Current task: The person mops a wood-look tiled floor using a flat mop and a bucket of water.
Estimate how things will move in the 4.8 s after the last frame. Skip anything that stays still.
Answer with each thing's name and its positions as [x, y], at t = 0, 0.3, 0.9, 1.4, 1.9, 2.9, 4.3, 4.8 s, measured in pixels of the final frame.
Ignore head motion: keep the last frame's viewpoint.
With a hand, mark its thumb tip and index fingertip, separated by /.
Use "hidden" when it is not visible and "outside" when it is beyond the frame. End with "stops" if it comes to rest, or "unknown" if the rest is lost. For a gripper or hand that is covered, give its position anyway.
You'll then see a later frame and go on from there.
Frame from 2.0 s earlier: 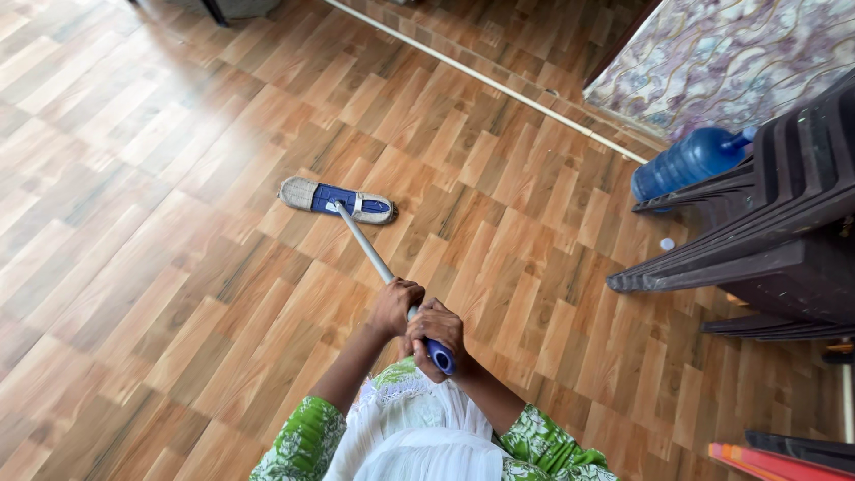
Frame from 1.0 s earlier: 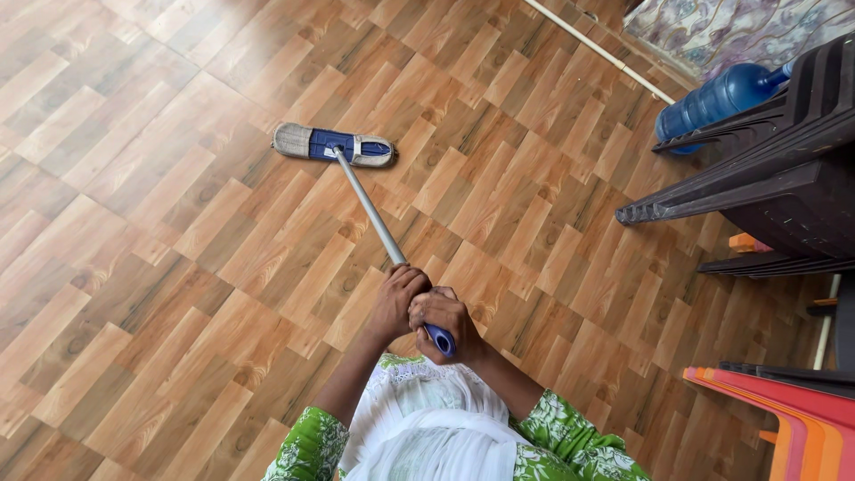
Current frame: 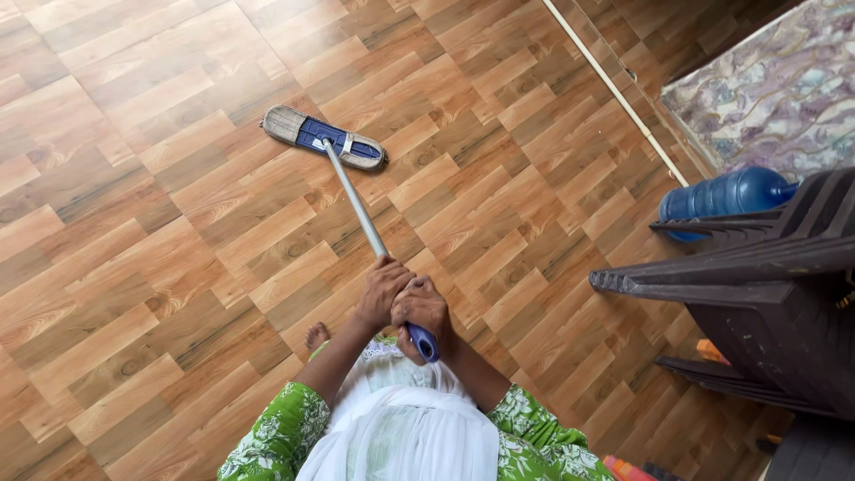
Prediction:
flat mop with blue head and grey handle: [355, 200] [340, 188] [295, 89] [284, 24] outside outside outside outside
left hand: [417, 299]/[410, 287] [398, 285]/[394, 279] [362, 191]/[359, 183] [361, 139]/[357, 131] [380, 28]/[376, 31] outside outside outside
right hand: [405, 329]/[402, 327] [387, 320]/[385, 318] [348, 207]/[343, 203] [350, 146]/[346, 141] [372, 39]/[376, 37] outside outside outside

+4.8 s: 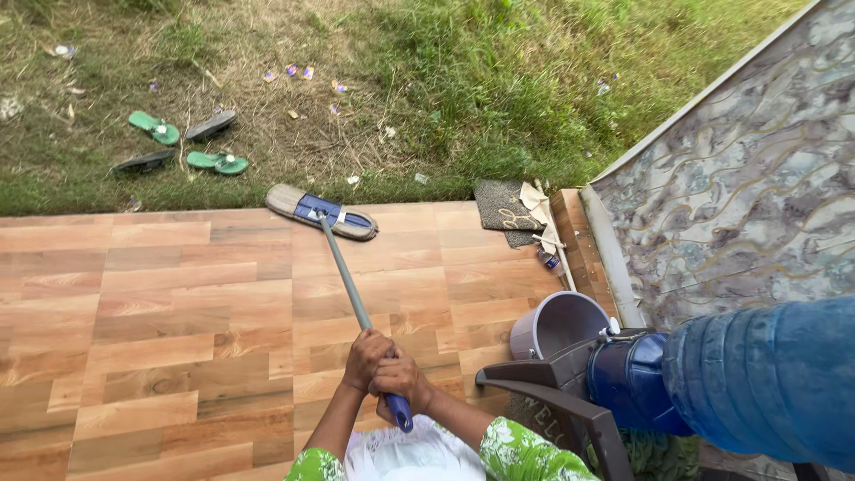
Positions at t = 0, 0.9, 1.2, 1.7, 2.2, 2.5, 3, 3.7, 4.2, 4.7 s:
flat mop with blue head and grey handle: [346, 275] [381, 272] [383, 287] [388, 362] [416, 402] [441, 467] [427, 476] outside outside outside
left hand: [395, 355]/[390, 356] [429, 336]/[425, 338] [436, 353]/[430, 352] [455, 416]/[448, 416] [479, 452]/[470, 453] outside outside outside outside outside
right hand: [385, 399]/[380, 396] [433, 375]/[430, 374] [433, 391]/[430, 391] [456, 471]/[452, 472] outside outside outside outside outside outside

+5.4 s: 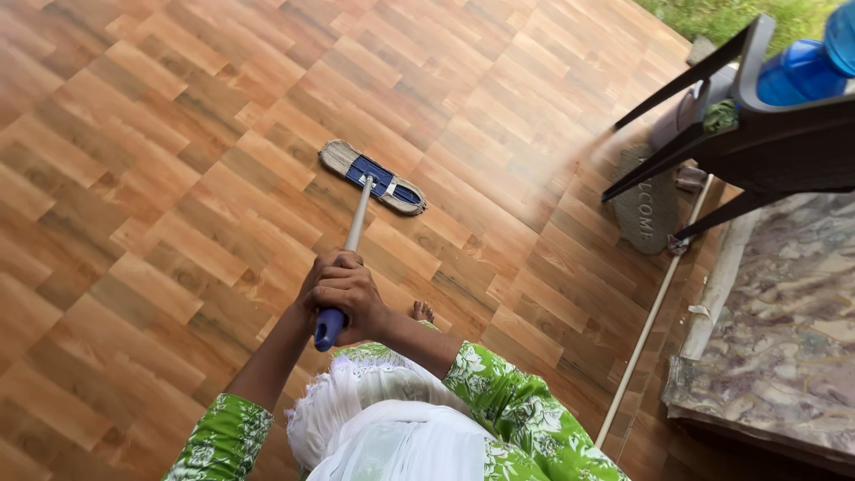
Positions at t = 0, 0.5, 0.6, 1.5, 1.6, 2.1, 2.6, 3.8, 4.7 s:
flat mop with blue head and grey handle: [359, 216] [307, 267] [313, 269] [312, 231] [308, 235] [267, 227] [219, 182] [40, 119] [20, 111]
left hand: [357, 291]/[358, 280] [383, 349]/[376, 350] [400, 353]/[392, 348] [399, 292]/[388, 292] [399, 294]/[387, 296] [357, 283]/[348, 288] [346, 303]/[326, 248] [155, 150]/[118, 111] [158, 157]/[150, 151]
right hand: [318, 334]/[315, 310] [364, 401]/[357, 400] [379, 390]/[374, 388] [381, 316]/[378, 313] [382, 327]/[379, 323] [357, 331]/[354, 328] [276, 270]/[275, 268] [187, 213]/[181, 204] [171, 211]/[169, 201]

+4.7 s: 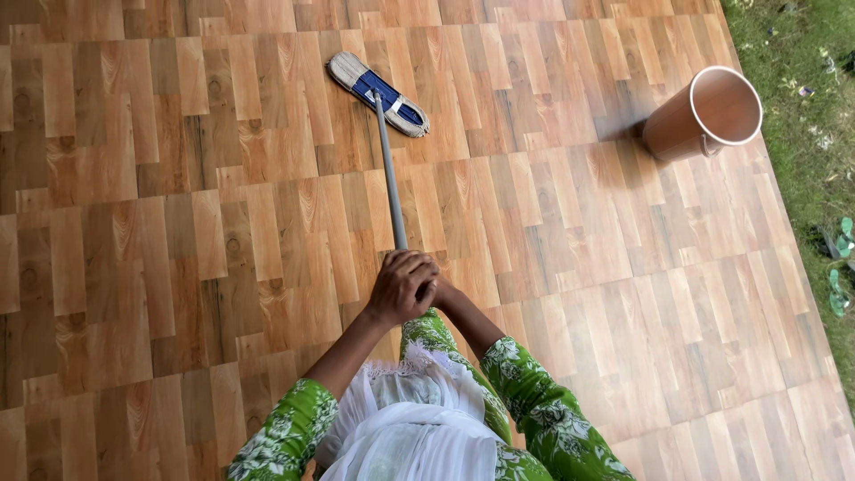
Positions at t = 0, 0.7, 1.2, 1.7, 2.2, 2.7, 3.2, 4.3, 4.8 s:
flat mop with blue head and grey handle: [390, 174] [371, 184] [367, 168] [373, 204] [363, 226] [355, 210] [368, 209] [344, 188] [360, 209]
left hand: [436, 280]/[435, 268] [446, 313]/[440, 305] [423, 274]/[417, 269] [435, 344]/[428, 338] [414, 339]/[411, 326] [403, 335]/[405, 328] [423, 337]/[427, 326] [396, 309]/[408, 299] [400, 343]/[398, 310]
right hand: [400, 291]/[406, 283] [388, 313]/[397, 304] [370, 280]/[380, 271] [381, 330]/[388, 323] [381, 340]/[380, 336] [369, 338]/[368, 325] [396, 324]/[386, 312] [386, 316]/[369, 294] [391, 330]/[373, 307]

